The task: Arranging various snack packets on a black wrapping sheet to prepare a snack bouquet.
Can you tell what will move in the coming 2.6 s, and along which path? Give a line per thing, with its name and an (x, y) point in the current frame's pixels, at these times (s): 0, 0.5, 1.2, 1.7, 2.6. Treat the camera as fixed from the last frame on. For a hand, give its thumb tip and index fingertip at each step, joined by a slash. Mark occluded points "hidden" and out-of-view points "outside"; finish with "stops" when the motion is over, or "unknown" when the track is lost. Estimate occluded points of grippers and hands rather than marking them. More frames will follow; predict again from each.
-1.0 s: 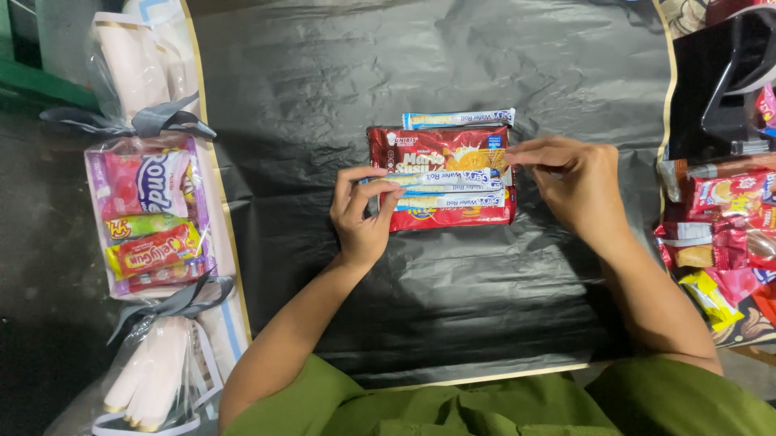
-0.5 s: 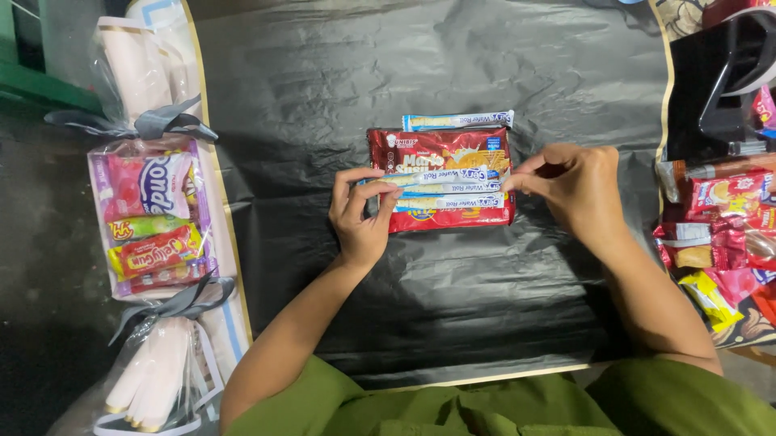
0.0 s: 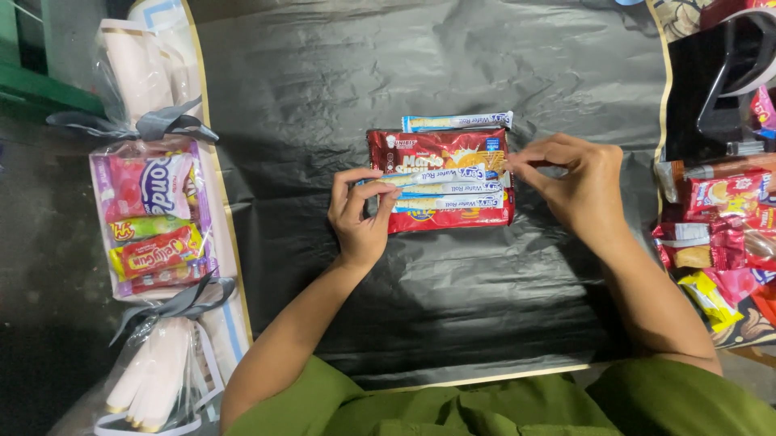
left hand: (397, 187)/(391, 189) (397, 187)/(389, 189) (398, 185)/(390, 188) (413, 195)/(409, 197) (432, 203)/(429, 203)
right hand: (510, 164)/(512, 161) (515, 153)/(514, 156) (663, 57)/(682, 62) (474, 202)/(470, 173) (481, 177)/(476, 168)

